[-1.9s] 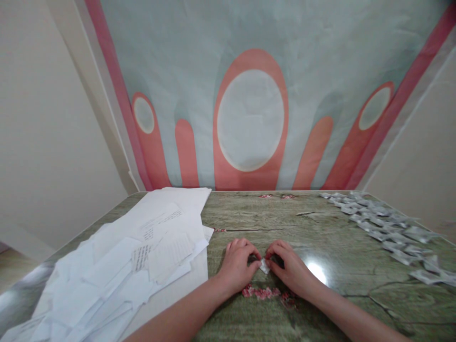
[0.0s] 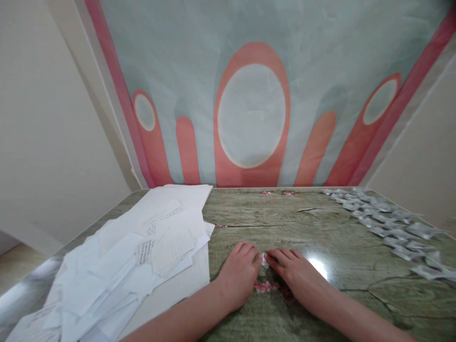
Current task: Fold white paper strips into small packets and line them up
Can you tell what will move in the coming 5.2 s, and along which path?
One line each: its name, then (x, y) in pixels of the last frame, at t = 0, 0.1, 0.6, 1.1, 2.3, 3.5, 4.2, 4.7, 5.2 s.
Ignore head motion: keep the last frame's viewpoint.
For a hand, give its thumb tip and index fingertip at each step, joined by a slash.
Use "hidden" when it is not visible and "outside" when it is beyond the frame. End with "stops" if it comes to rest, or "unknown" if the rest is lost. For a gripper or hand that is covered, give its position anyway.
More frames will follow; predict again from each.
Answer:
left hand: (260, 271)/(265, 259) (259, 271)/(265, 259) (259, 265)/(264, 263) (263, 266)/(268, 263) (273, 274)/(264, 260) (263, 266)/(258, 267) (263, 262)/(261, 263) (261, 260)/(259, 261) (261, 260)/(258, 256)
right hand: (279, 268)/(265, 260) (280, 268)/(264, 259) (276, 265)/(265, 259) (271, 262)/(265, 265) (271, 258)/(272, 258) (276, 267)/(271, 270) (271, 262)/(272, 271) (271, 258)/(273, 265) (270, 258)/(271, 261)

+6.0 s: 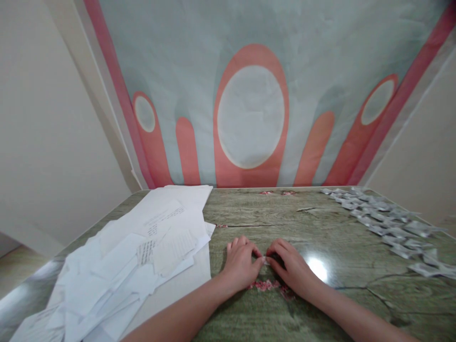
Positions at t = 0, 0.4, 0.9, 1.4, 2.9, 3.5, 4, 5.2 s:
left hand: (264, 260)/(259, 258) (267, 261)/(261, 259) (269, 264)/(266, 260) (269, 261)/(268, 263) (270, 261)/(266, 269) (270, 261)/(268, 273) (267, 258)/(262, 270) (265, 255)/(264, 260)
right hand: (270, 258)/(269, 260) (272, 263)/(268, 260) (270, 262)/(273, 263) (272, 261)/(274, 264) (270, 262)/(275, 272) (271, 253)/(278, 268) (272, 259)/(280, 271) (277, 252)/(275, 257)

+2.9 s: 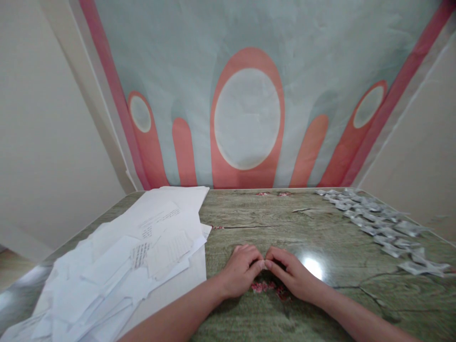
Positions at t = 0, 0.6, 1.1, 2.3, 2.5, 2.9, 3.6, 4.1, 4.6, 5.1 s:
small folded white paper packet: (265, 264) (265, 261) (265, 259) (265, 253) (264, 254) (264, 255) (263, 264) (262, 254) (262, 255) (265, 248)
left hand: (266, 262)/(262, 271) (266, 262)/(264, 275) (264, 259)/(258, 271) (262, 257)/(260, 262) (261, 257)/(261, 261) (263, 259)/(263, 255) (262, 263)/(262, 264) (258, 252)/(259, 256) (259, 252)/(259, 256) (255, 246)/(255, 250)
right hand: (266, 263)/(271, 273) (267, 255)/(274, 269) (268, 260)/(276, 273) (273, 253)/(271, 258) (272, 256)/(270, 260) (272, 257)/(271, 261) (268, 262)/(266, 265) (274, 251)/(273, 258) (272, 255)/(271, 259) (279, 244)/(277, 246)

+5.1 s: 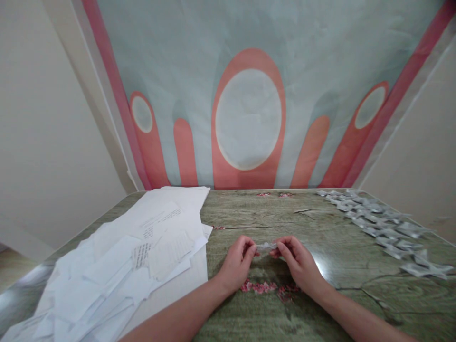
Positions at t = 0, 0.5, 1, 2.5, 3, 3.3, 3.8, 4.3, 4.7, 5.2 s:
small folded white paper packet: (266, 249) (265, 250) (263, 249) (420, 273) (441, 283) (437, 280) (421, 277) stops
left hand: (256, 247)/(256, 250) (258, 250)/(259, 253) (255, 248)/(258, 251) (258, 250)/(261, 248) (259, 249)/(262, 248) (259, 250)/(263, 250) (258, 251)/(263, 251) (233, 261)/(236, 246) (177, 261)/(175, 245) (170, 251)/(173, 249)
right hand: (281, 245)/(279, 247) (276, 249)/(274, 251) (275, 250)/(274, 253) (422, 281)/(414, 280) outside/(447, 288) outside/(445, 284) outside/(444, 275) (300, 275)/(292, 273) (284, 273)/(276, 274) (284, 270)/(277, 271)

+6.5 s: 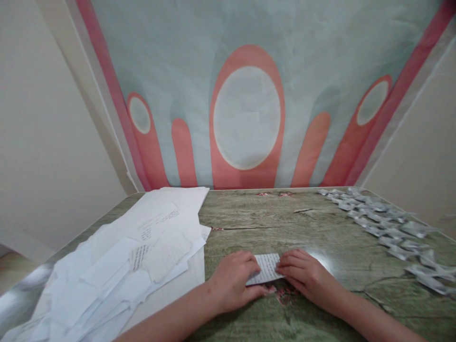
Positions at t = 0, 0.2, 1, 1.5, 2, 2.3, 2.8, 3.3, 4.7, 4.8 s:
white paper slip with printed text: (265, 268) (265, 261) (264, 258) (263, 260) (262, 258) (262, 259) (262, 260) (258, 257) (256, 249) (256, 250)
left hand: (269, 297)/(262, 278) (259, 270)/(259, 278) (279, 303)/(274, 266) (278, 316)/(271, 269) (276, 312)/(270, 268) unknown
right hand: (283, 276)/(275, 276) (283, 270)/(279, 275) (277, 257)/(278, 264) (279, 258)/(279, 262) (281, 258)/(280, 262) (281, 257)/(280, 262) (281, 257)/(280, 262) (279, 257)/(274, 257) (270, 280)/(261, 265) (270, 278)/(263, 267)

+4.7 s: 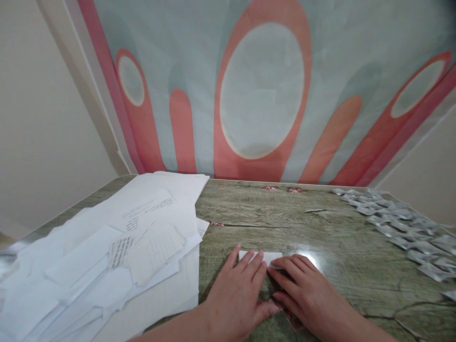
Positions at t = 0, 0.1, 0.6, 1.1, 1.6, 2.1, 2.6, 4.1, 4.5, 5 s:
white paper slip with printed text: (266, 259) (267, 260) (267, 261) (266, 260) (262, 261) (261, 261) (262, 261) (263, 261) (262, 259) (259, 252)
left hand: (283, 310)/(271, 266) (284, 312)/(271, 268) (277, 302)/(270, 267) (277, 303)/(274, 269) (261, 287)/(250, 264) (252, 287)/(244, 272) (250, 285)/(243, 272) (252, 273)/(261, 269) (248, 267)/(256, 268) (251, 257)/(245, 270)
right hand: (277, 293)/(268, 274) (278, 292)/(270, 276) (291, 281)/(285, 282) (289, 284)/(271, 272) (292, 284)/(272, 272) (293, 279)/(279, 273) (285, 269)/(275, 252) (282, 258)/(263, 258) (283, 263)/(266, 264) (274, 252)/(280, 265)

